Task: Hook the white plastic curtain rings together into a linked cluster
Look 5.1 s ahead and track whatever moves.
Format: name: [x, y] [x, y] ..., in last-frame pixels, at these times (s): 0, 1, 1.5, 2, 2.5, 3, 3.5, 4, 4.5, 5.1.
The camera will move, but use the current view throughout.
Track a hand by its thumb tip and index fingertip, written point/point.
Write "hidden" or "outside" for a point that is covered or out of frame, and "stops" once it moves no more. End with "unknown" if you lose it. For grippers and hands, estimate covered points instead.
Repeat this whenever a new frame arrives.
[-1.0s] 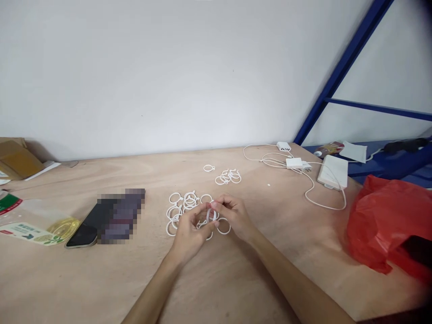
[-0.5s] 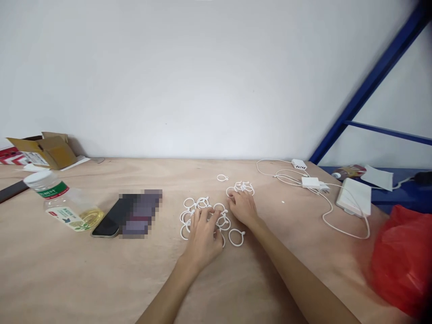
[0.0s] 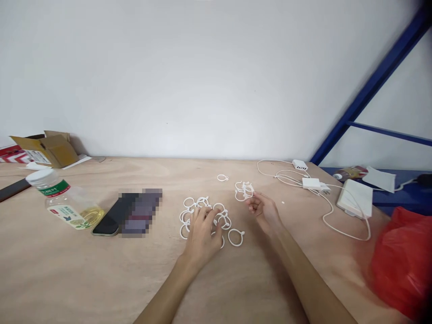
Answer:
white plastic curtain ring: [241, 195] [224, 217] [227, 221] hidden hidden hidden hidden hidden hidden hidden
white plastic curtain ring: [252, 193] [252, 193] [252, 193] [242, 197] [226, 204] [231, 218] hidden hidden hidden hidden
white plastic curtain ring: [251, 192] [251, 192] [251, 192] [251, 192] [251, 192] [251, 192] [251, 192] [249, 199] [222, 211] [228, 221]
left hand: [218, 222]/[223, 211] [229, 222]/[226, 208] [229, 226]/[224, 207] [219, 223]/[221, 214] [219, 213]/[218, 205] [229, 221]/[224, 209] [221, 223]/[220, 208] [221, 224]/[224, 211] [225, 219]/[217, 201] [231, 224]/[228, 214]
right hand: [252, 192]/[252, 197] [227, 214]/[225, 216] [227, 213]/[228, 221] [240, 206]/[240, 199] [226, 212]/[222, 213] [229, 208]/[224, 210] [239, 201]/[235, 197] [246, 204]/[243, 202] [227, 211]/[223, 214] [229, 208]/[227, 215]

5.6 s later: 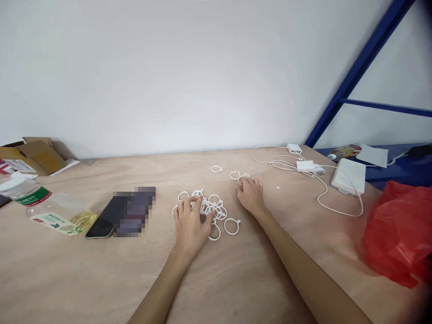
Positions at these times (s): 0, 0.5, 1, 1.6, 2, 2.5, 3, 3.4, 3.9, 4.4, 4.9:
white plastic curtain ring: [243, 179] [219, 197] [216, 206] hidden hidden hidden hidden hidden hidden hidden hidden
white plastic curtain ring: [234, 176] [234, 176] [234, 176] [234, 176] [235, 183] [216, 201] [224, 212] [220, 214] hidden hidden hidden
white plastic curtain ring: [215, 169] [215, 169] [215, 169] [215, 169] [215, 169] [215, 169] [215, 169] [215, 169] [215, 170] [217, 182] [221, 206]
left hand: [210, 211]/[205, 197] [217, 208]/[214, 196] [221, 212]/[216, 203] [214, 214]/[211, 199] [211, 210]/[211, 199] [216, 206]/[212, 199] [222, 219]/[221, 214] [219, 218]/[220, 211] [206, 210]/[209, 198] [208, 206]/[211, 199] [219, 209]/[220, 201]
right hand: [239, 187]/[237, 181] [220, 206]/[216, 205] [224, 203]/[219, 197] [231, 187]/[227, 184] [232, 186]/[228, 185] [217, 212]/[211, 212] [224, 205]/[220, 209] [223, 204]/[219, 210] [218, 177]/[216, 171] [221, 187]/[219, 189] [220, 211]/[224, 214]

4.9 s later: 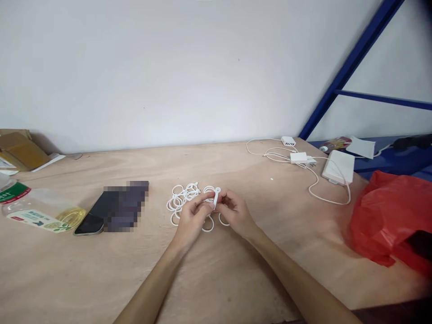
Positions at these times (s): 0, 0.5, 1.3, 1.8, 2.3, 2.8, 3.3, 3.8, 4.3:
left hand: [214, 201]/[215, 193] [222, 209]/[215, 193] [227, 212]/[228, 199] [154, 188]/[147, 180] [156, 208]/[153, 194] [173, 249]/[169, 220] [174, 249]/[168, 220] [194, 237]/[174, 195] [203, 232]/[186, 191]
right hand: [215, 203]/[219, 205] [216, 196]/[212, 194] [218, 199]/[220, 203] [206, 213]/[201, 206] [228, 196]/[224, 191] [256, 230]/[254, 208] [255, 229]/[255, 207] [255, 230]/[255, 208] [233, 233]/[237, 206]

